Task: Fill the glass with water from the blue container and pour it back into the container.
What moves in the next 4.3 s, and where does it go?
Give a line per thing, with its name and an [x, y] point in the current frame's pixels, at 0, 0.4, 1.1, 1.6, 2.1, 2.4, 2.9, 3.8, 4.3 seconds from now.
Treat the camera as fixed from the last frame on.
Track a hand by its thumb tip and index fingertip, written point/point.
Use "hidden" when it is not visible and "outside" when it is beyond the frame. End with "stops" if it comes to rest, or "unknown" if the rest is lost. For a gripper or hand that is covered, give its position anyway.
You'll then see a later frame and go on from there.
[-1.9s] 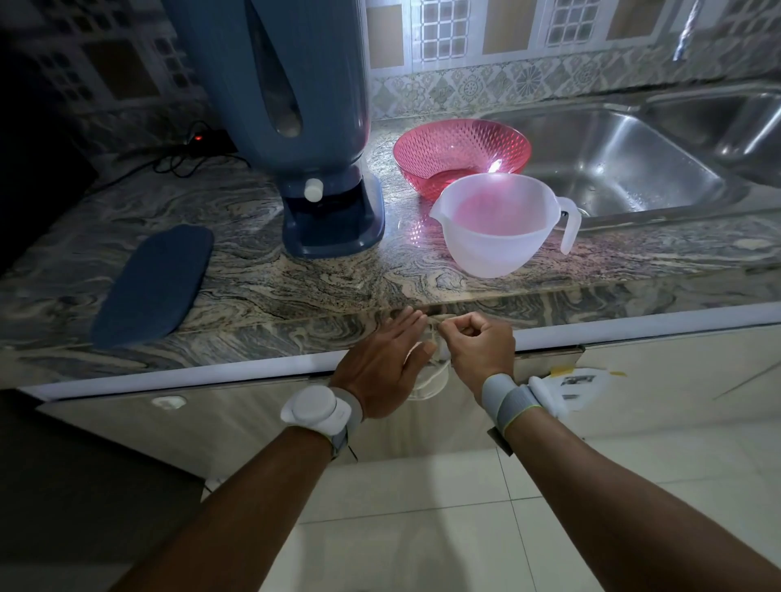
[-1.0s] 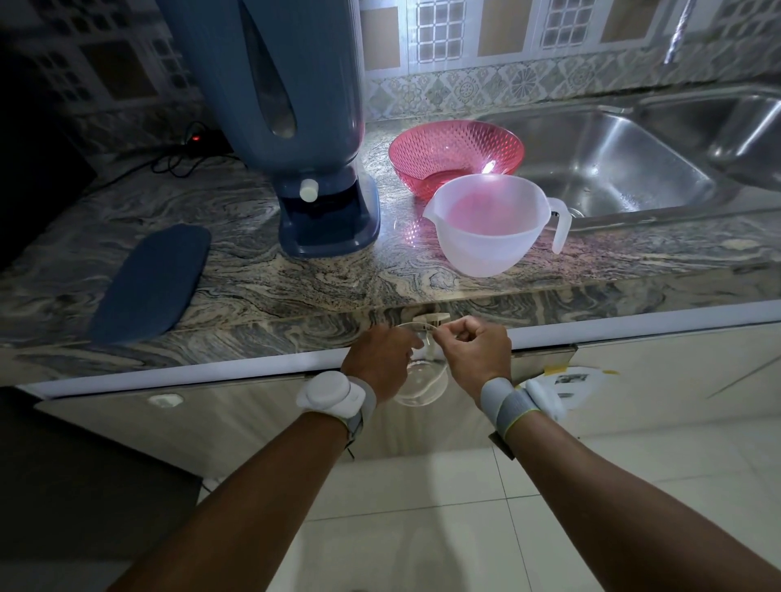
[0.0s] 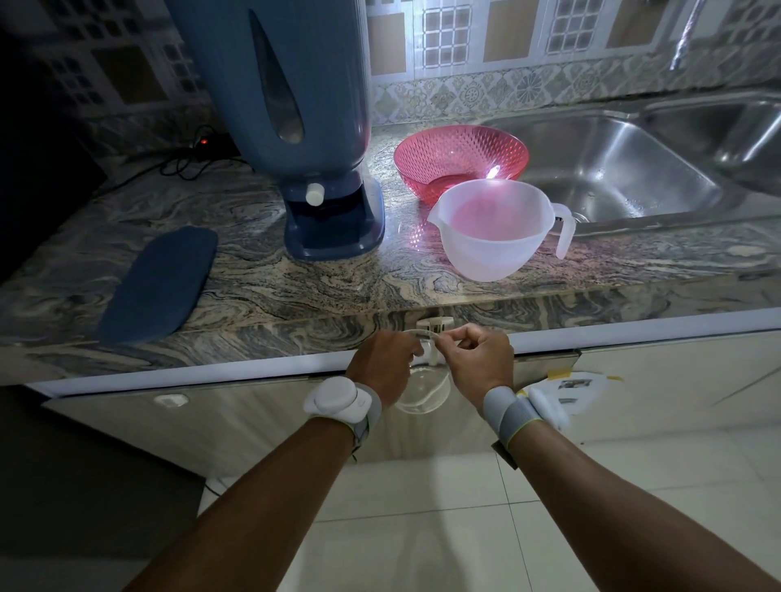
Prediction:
clear glass cup: [421, 372] [424, 371] [410, 287] outside outside outside outside outside outside
left hand: [402, 359]/[419, 345] [419, 346]/[425, 339] [390, 232]/[399, 220] outside outside outside outside outside outside
right hand: [439, 335]/[443, 345] [441, 335]/[444, 344] [442, 247]/[437, 237] outside outside outside outside outside outside

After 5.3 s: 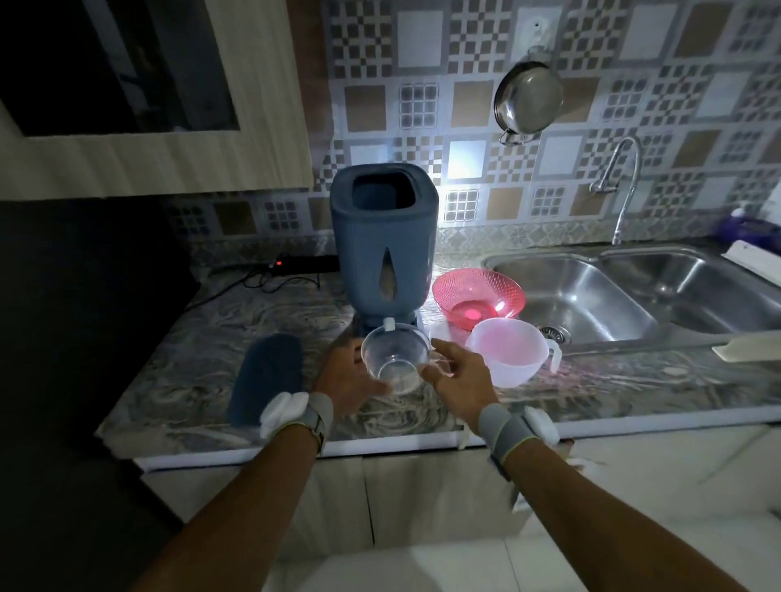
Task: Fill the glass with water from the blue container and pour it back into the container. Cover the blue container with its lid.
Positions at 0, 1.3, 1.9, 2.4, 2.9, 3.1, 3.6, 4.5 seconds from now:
clear glass cup: [397, 356] [398, 337] [392, 337] stops
blue container lid: [267, 377] [267, 377] [267, 377] [268, 366] [266, 375] [269, 377] [281, 356] [322, 223]
left hand: [392, 391]/[378, 350] [386, 339]/[378, 326] [368, 348]/[359, 333] [287, 373]/[277, 368] [256, 380]/[248, 375] [257, 385]/[248, 376] [274, 366]/[265, 370] [326, 212]/[285, 218]
right hand: [422, 369]/[427, 342] [408, 330]/[413, 322] [421, 338]/[423, 334] [365, 381]/[360, 373] [292, 387]/[290, 380] [290, 391]/[289, 381] [307, 369]/[310, 353] [355, 218]/[362, 210]

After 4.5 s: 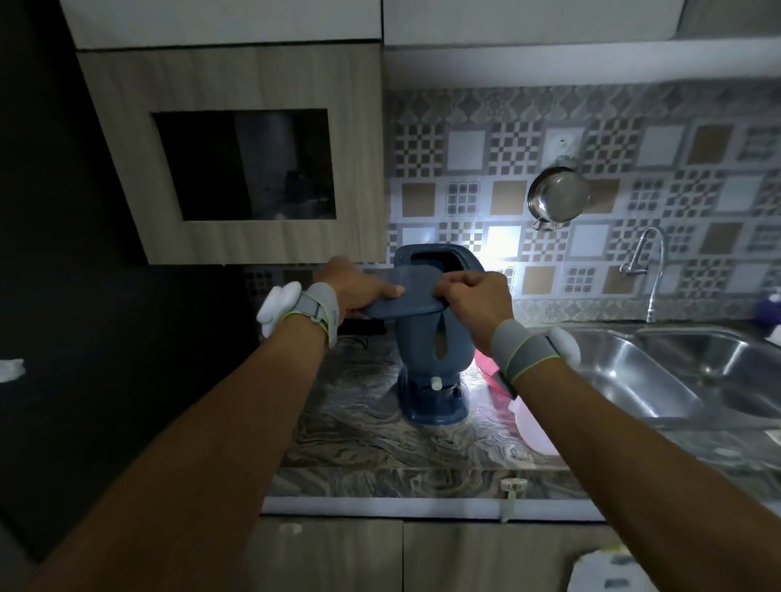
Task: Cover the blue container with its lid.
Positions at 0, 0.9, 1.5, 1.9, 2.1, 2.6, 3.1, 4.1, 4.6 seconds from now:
blue container lid: [405, 292] [435, 259] [432, 267] [434, 269] [434, 271] [429, 272] [428, 275] [433, 272] [442, 268]
left hand: [410, 284]/[373, 287] [450, 259]/[418, 253] [442, 271]/[419, 265] [443, 271]/[424, 274] [433, 257]/[420, 265] [428, 257]/[422, 266] [426, 259]/[418, 264] [426, 263]/[425, 273] [446, 254]/[449, 258]
right hand: [432, 289]/[435, 283] [456, 256]/[461, 255] [452, 268]/[459, 266] [451, 273]/[460, 270] [452, 261]/[460, 259] [445, 259]/[447, 271] [446, 262]/[443, 262] [461, 269]/[460, 280] [496, 261]/[490, 256]

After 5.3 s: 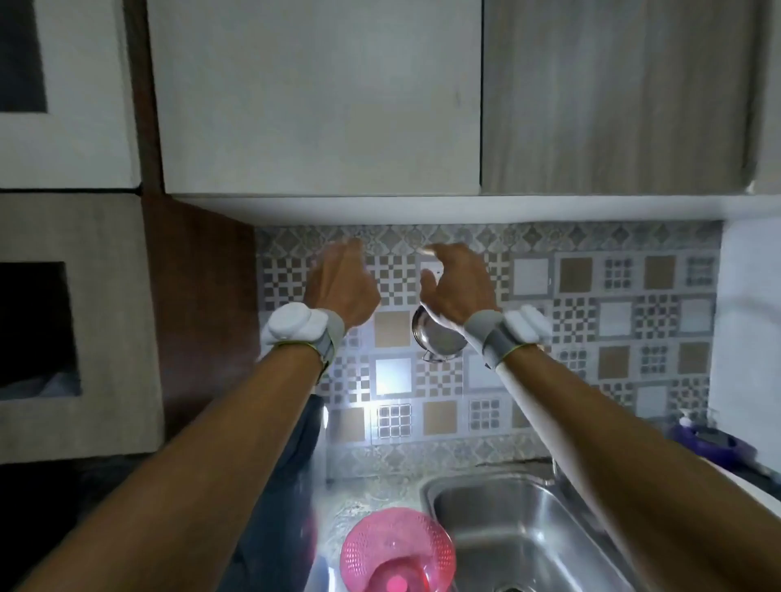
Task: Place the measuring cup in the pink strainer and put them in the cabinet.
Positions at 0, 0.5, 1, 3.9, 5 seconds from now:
off-white cabinet door: [320, 98] [320, 98] [351, 71] outside hidden
left hand: [363, 277]/[360, 245] [409, 197]/[416, 151] [403, 193]/[419, 150] outside outside
right hand: [425, 274]/[423, 250] [469, 182]/[466, 150] [463, 183]/[470, 152] outside outside

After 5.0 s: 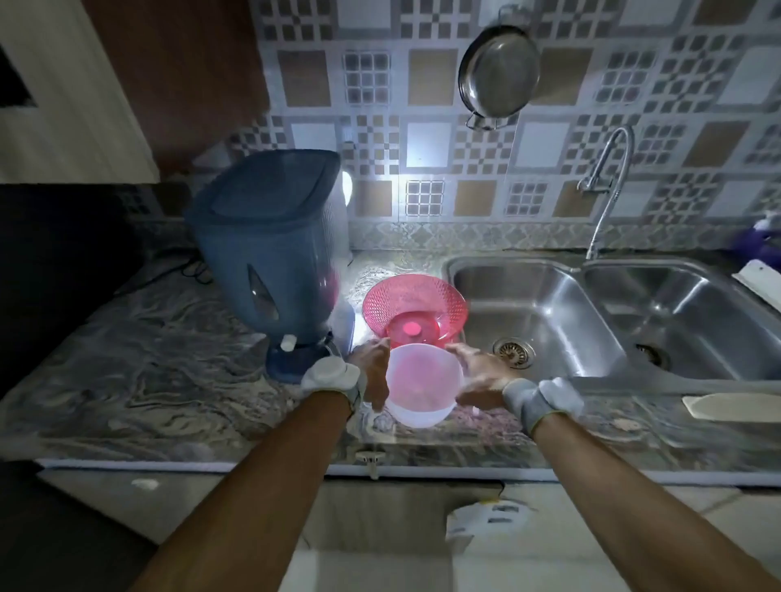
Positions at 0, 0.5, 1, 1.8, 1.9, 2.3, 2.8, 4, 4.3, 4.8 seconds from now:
translucent plastic measuring cup: [422, 385] [427, 384] [421, 310] [410, 293] [411, 293] [411, 291] [402, 295] [405, 289] [401, 253] [382, 119]
pink strainer bowl: [414, 310] [414, 310] [414, 310] [414, 310] [414, 310] [414, 310] [414, 310] [419, 311] [420, 278] [408, 177]
left hand: [383, 407]/[389, 350] [398, 424]/[397, 352] [396, 341]/[390, 270] [390, 314]/[385, 276] [395, 314]/[384, 275] [382, 312]/[382, 273] [385, 337]/[391, 321] [397, 335]/[392, 334] [389, 307]/[392, 308] [349, 215]/[352, 216]
right hand: [459, 402]/[445, 351] [447, 425]/[446, 353] [438, 348]/[455, 282] [423, 317]/[427, 279] [423, 316]/[428, 279] [433, 304]/[434, 278] [437, 347]/[431, 329] [426, 337]/[434, 333] [430, 313]/[437, 301] [431, 228]/[446, 201]

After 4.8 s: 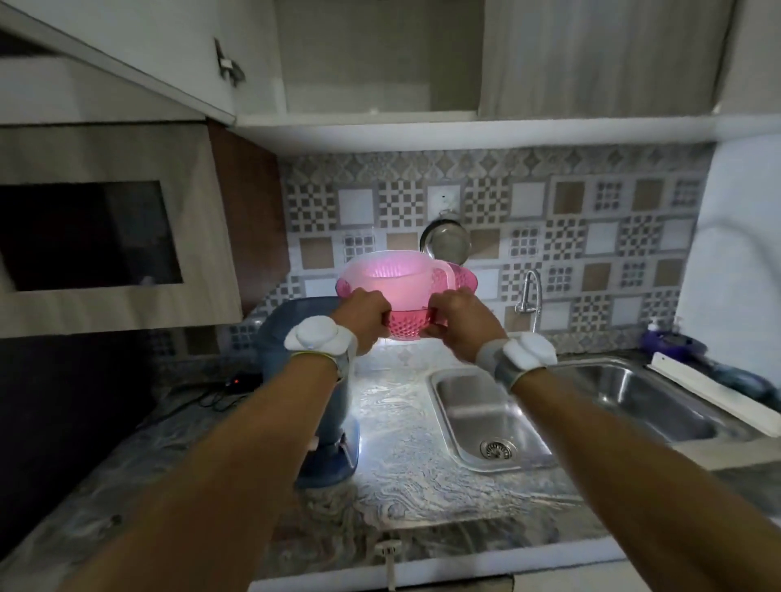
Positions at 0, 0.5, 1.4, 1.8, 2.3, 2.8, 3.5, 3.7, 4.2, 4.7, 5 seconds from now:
translucent plastic measuring cup: [393, 280] [380, 161] outside [370, 22] [369, 44] [370, 60] [371, 71] stops
pink strainer bowl: [408, 305] [384, 202] [377, 48] [379, 64] [376, 80] [375, 88] [374, 94] stops
left hand: [382, 324]/[382, 326] [356, 211]/[350, 204] [356, 48]/[349, 21] [364, 64]/[357, 42] [362, 82]/[361, 56] [361, 89]/[357, 54] [358, 92]/[352, 62] [360, 92]/[352, 64] [360, 96]/[349, 74] [333, 123]/[323, 106] [288, 146]/[286, 139]
right hand: [424, 327]/[429, 315] [404, 218]/[412, 198] [393, 50]/outside [394, 67]/[386, 15] [386, 84]/[383, 37] [388, 86]/[389, 47] [383, 90]/[394, 61] [385, 90]/[395, 63] [389, 103]/[399, 85] [376, 127]/[382, 108] [345, 135]/[351, 123]

